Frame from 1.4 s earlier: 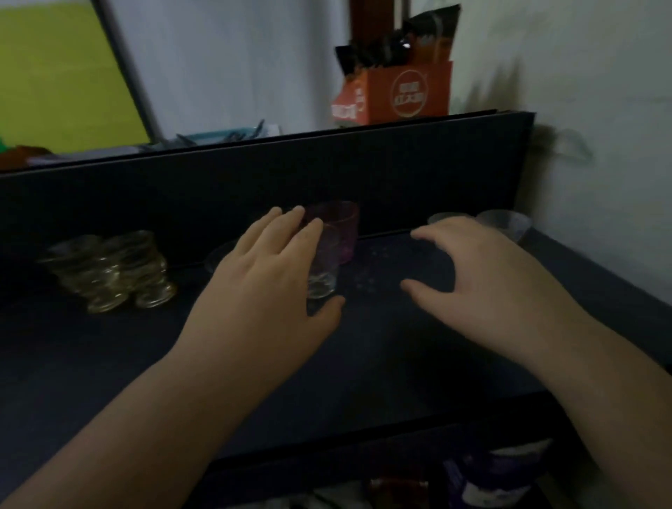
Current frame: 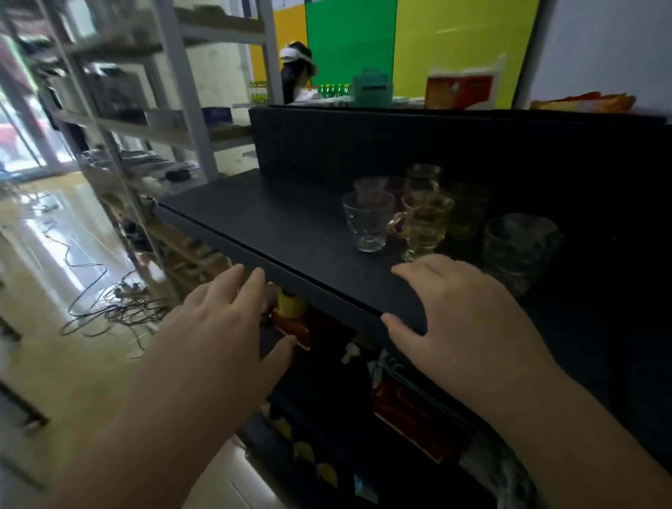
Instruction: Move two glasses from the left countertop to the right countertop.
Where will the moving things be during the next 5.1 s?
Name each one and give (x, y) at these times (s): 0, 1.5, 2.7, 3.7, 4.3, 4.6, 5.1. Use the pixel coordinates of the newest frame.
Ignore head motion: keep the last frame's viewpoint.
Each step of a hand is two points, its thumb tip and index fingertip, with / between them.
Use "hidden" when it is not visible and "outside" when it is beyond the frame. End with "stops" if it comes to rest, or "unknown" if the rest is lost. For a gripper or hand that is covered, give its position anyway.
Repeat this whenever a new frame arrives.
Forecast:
small ribbed glass cup: hidden (373, 190) (289, 184) (332, 234) outside hidden hidden
clear glass tumbler: (369, 220) (369, 220) (358, 226) (434, 328) hidden hidden hidden
left hand: (300, 340)/(264, 262) (371, 204)/(386, 172) (289, 197)/(308, 159) (329, 260)/(370, 209) outside unknown
right hand: (386, 318)/(397, 273) (326, 251)/(355, 233) (328, 202)/(369, 193) (360, 279)/(473, 268) unknown

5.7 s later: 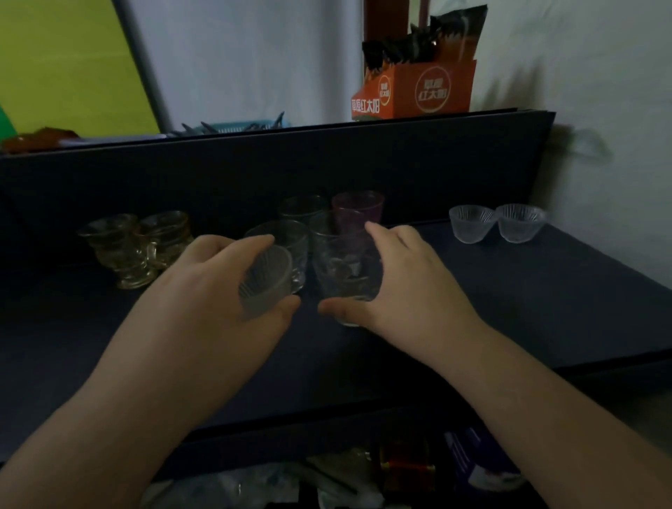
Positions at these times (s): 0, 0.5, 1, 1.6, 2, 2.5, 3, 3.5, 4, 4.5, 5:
small ribbed glass cup: (265, 279) (495, 266) (521, 246) (510, 251) stops
left hand: (300, 305)/(277, 230) (537, 284)/(504, 219) (546, 262)/(520, 221) (547, 279)/(496, 204) (189, 398)/(114, 311) outside outside outside outside outside outside
right hand: (318, 305)/(366, 214) (580, 305)/(560, 252) outside (581, 282)/(563, 235) (350, 335)/(342, 268) outside outside outside outside outside outside

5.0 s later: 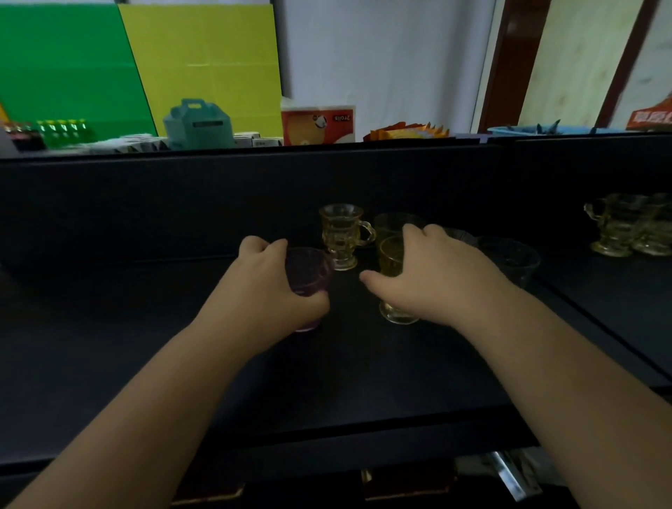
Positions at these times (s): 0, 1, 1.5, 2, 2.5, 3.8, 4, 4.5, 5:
pink glass tumbler: (307, 285) (575, 303) outside outside outside outside outside stops
amber footed glass mug: (397, 277) outside outside outside (651, 243) stops
left hand: (333, 293)/(294, 243) outside/(571, 242) outside outside outside outside outside outside outside
right hand: (359, 269)/(402, 233) outside outside outside outside outside outside outside outside

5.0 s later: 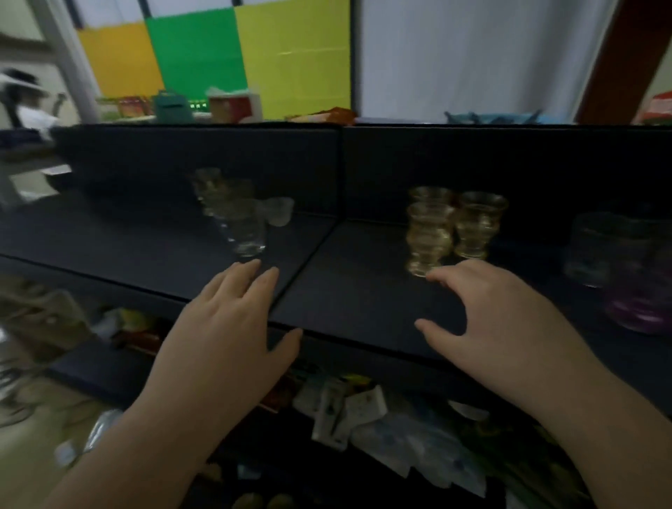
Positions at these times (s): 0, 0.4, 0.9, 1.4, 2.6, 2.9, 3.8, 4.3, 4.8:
amber footed glass mug: (209, 191) (209, 191) (209, 191) (209, 191) (178, 203) (176, 209) (422, 283) (498, 283) (503, 259)
clear glass tumbler: (244, 228) (244, 228) (244, 228) (244, 228) (220, 223) (238, 231) (527, 322) (620, 323) outside
left hand: (306, 332)/(277, 261) (123, 317)/(101, 261) (141, 251)/(134, 209) (169, 206)/(173, 168) (172, 197)/(184, 165) (167, 207)/(187, 165) (442, 279)/(449, 239) (520, 280)/(521, 228) (533, 253)/(515, 223)
right hand: (411, 321)/(417, 272) (221, 298)/(236, 253) (203, 252)/(219, 208) (191, 223)/(231, 187) (178, 214)/(225, 189) (189, 221)/(249, 189) (473, 310)/(551, 259) (571, 309)/(648, 253) outside

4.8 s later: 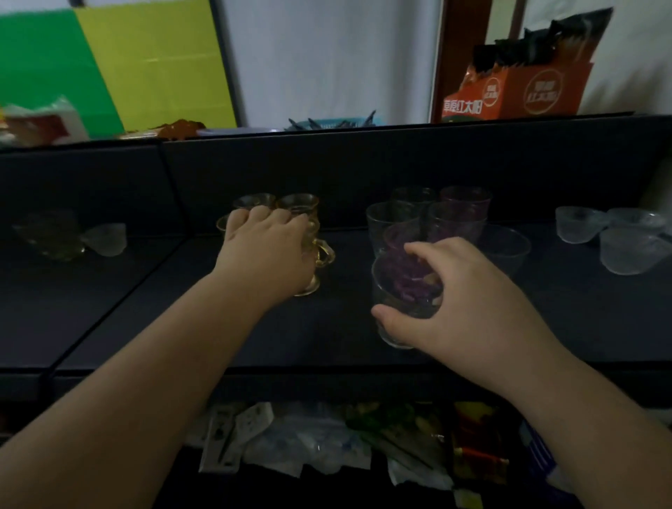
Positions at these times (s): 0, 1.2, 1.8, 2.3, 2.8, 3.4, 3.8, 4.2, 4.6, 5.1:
clear glass tumbler: (406, 299) (595, 285) (531, 232) (532, 225) stops
left hand: (314, 248)/(306, 221) (500, 263)/(488, 193) (516, 255)/(487, 194) (486, 273)/(442, 213) (370, 336)/(324, 268) outside outside outside outside (43, 242)/(53, 204)
right hand: (371, 314)/(395, 237) (572, 295)/(594, 223) (519, 234)/(528, 186) (553, 238)/(555, 188) (494, 321)/(486, 256) (177, 416)/(195, 335) (84, 332)/(106, 275) (26, 293)/(57, 247) outside/(26, 214) (1, 264)/(34, 221)

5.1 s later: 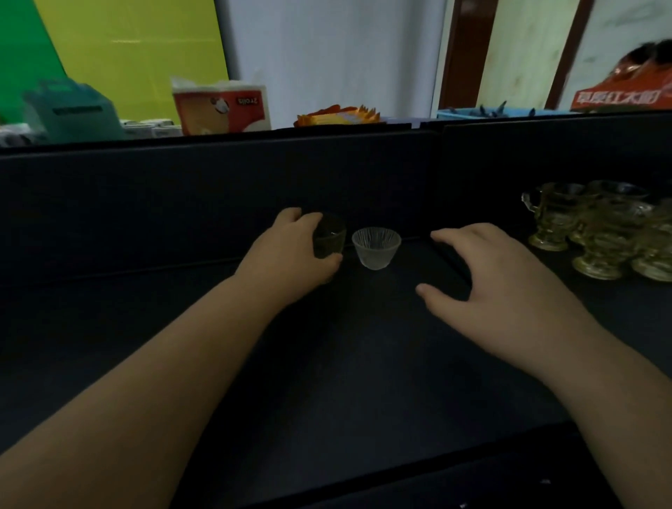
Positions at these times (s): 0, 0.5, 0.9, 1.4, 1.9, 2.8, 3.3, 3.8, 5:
olive-green glass tumbler: (327, 241) (303, 252) (292, 280) (438, 291) outside outside outside outside outside
small ribbed glass cup: (376, 248) (370, 246) (367, 249) (558, 271) outside outside outside outside outside
left hand: (345, 256)/(319, 207) (326, 263)/(293, 193) (322, 297)/(279, 217) (496, 322)/(430, 214) outside outside outside outside outside
right hand: (417, 287)/(427, 224) (349, 252)/(375, 206) (352, 266)/(364, 238) (544, 292)/(541, 243) outside outside outside outside outside

